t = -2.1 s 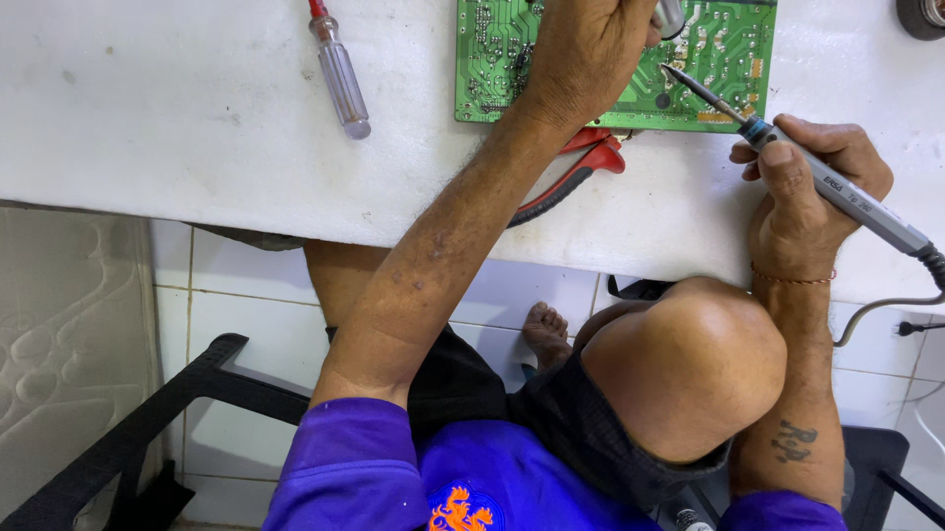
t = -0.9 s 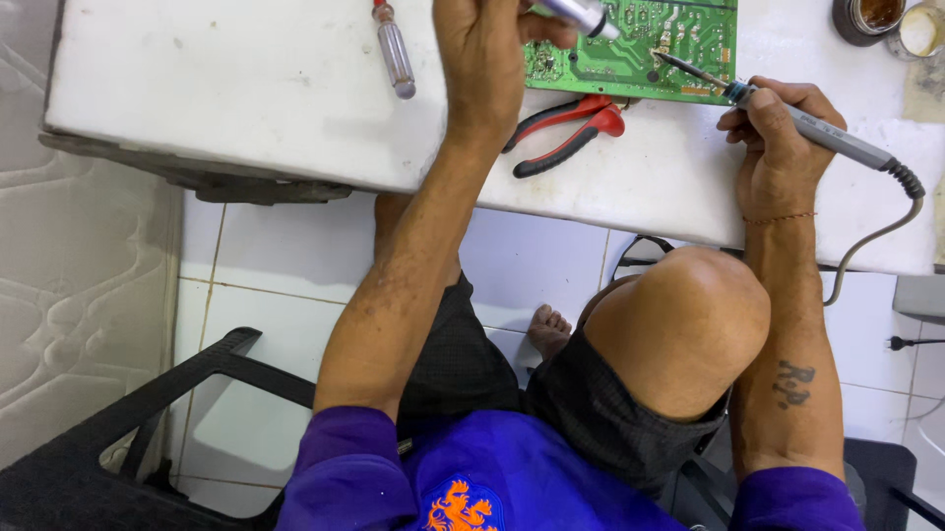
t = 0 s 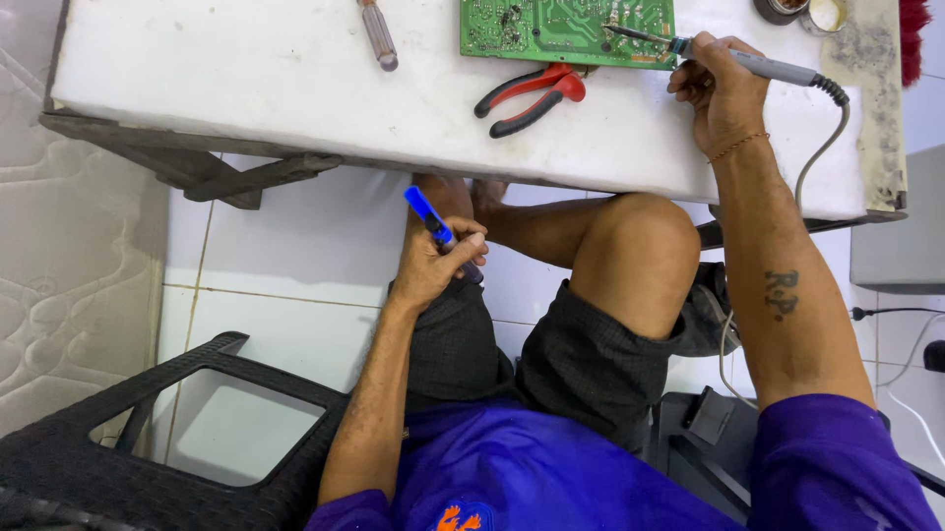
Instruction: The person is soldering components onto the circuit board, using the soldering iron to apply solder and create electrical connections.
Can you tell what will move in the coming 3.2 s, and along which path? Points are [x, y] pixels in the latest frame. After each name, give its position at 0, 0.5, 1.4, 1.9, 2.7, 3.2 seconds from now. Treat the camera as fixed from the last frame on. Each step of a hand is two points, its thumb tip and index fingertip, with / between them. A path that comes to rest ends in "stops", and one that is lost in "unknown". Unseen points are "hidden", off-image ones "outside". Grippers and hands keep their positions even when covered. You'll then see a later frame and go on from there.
grey soldering iron: [735, 60] [744, 55] [733, 59] [746, 75] [736, 73] [708, 109]
blue and silver desoldering pump: [444, 236] [485, 272] [499, 307] [520, 254] outside hidden
left hand: [481, 240]/[485, 238] [515, 276]/[518, 276] [530, 307]/[534, 310] [560, 252]/[563, 253] outside/[587, 17] unknown
right hand: [697, 42]/[702, 66] [701, 35]/[703, 50] [697, 42]/[708, 63] [699, 49]/[711, 63] [701, 58]/[702, 56] [677, 87]/[694, 81]

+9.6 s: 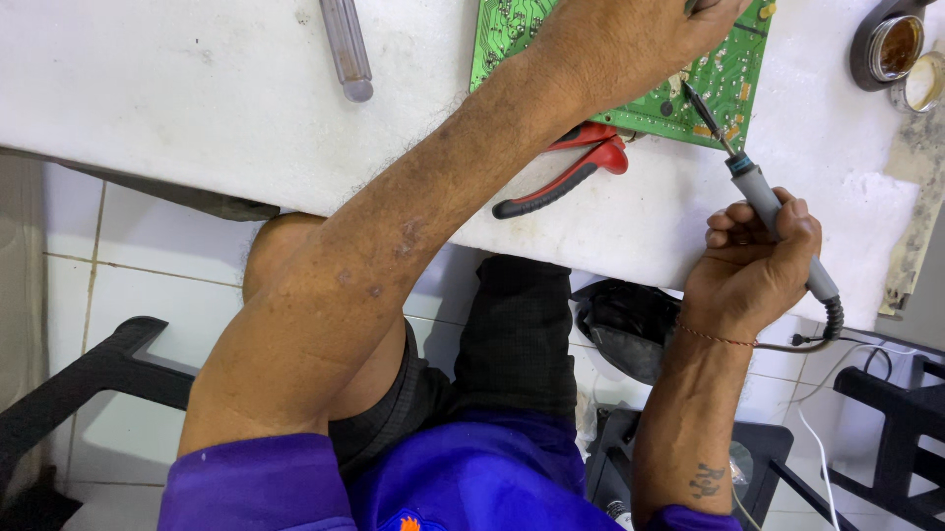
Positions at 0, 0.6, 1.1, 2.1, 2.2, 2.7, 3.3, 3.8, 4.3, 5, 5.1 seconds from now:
grey soldering iron: [769, 209] [765, 218] [766, 221] [752, 230] [752, 229] [756, 233] [738, 239] [746, 235] [745, 233] [805, 196] [816, 189]
blue and silver desoldering pump: hidden [696, 9] [685, 11] [649, 19] [649, 17] [648, 20] [652, 21] [648, 5] stops
right hand: [795, 212]/[782, 203] [791, 216]/[770, 206] [786, 218]/[768, 205] [772, 226]/[755, 208] [772, 227]/[756, 208] [775, 231]/[760, 211] [750, 236]/[742, 212] [766, 236]/[753, 213] [760, 230]/[748, 210] [817, 186]/[799, 183] [828, 177]/[808, 172]

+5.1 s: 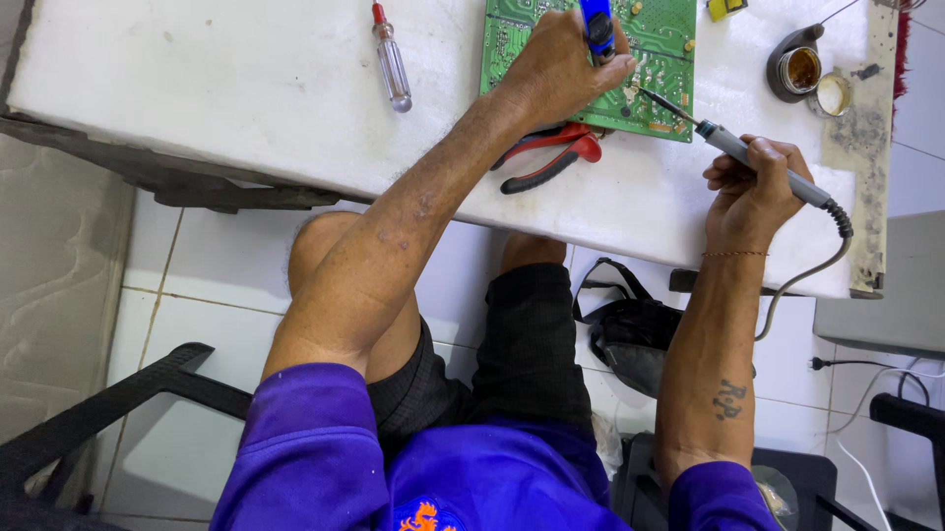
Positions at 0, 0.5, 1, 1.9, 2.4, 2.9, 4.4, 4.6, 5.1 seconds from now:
grey soldering iron: [752, 159] [750, 164] [733, 183] [726, 189] stops
blue and silver desoldering pump: [600, 32] [600, 30] [602, 31] [601, 35] [605, 32] [612, 31] [618, 43] stops
left hand: [630, 58]/[620, 63] [628, 58]/[620, 66] [632, 59]/[619, 66] [633, 59]/[619, 68] [634, 58]/[622, 64] [648, 58]/[630, 65] [650, 68]/[634, 76] stops
right hand: [757, 147]/[743, 148] [758, 156]/[748, 155] [741, 179]/[733, 180] [736, 180]/[725, 178] stops

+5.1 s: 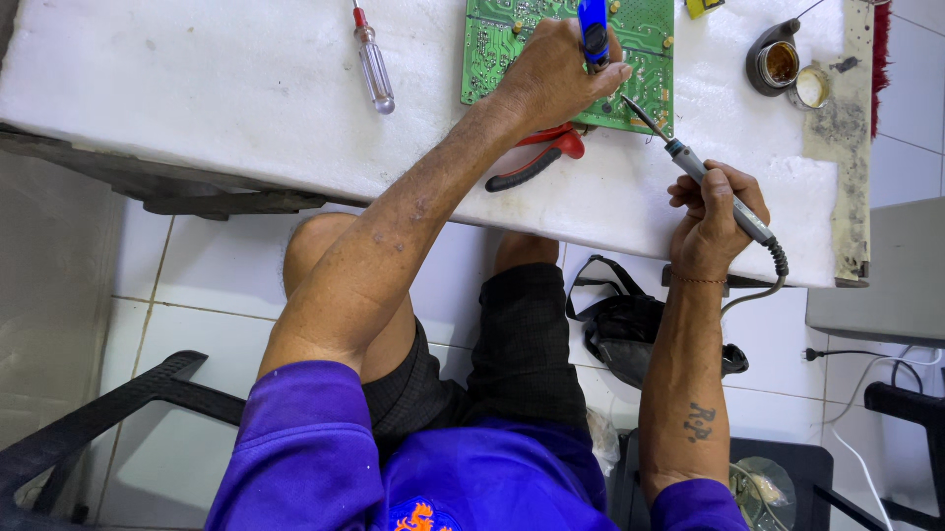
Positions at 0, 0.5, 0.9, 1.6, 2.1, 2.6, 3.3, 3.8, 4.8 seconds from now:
blue and silver desoldering pump: [594, 40] [594, 42] [596, 41] [595, 42] [596, 41] [593, 40] [596, 42] [587, 49] [549, 10]
left hand: [628, 64]/[613, 72] [628, 67]/[614, 75] [628, 65]/[614, 73] [627, 67]/[612, 76] [629, 67]/[613, 74] [627, 63]/[612, 73] [633, 67]/[619, 76] [625, 68]/[613, 76] [603, 41]/[588, 51]

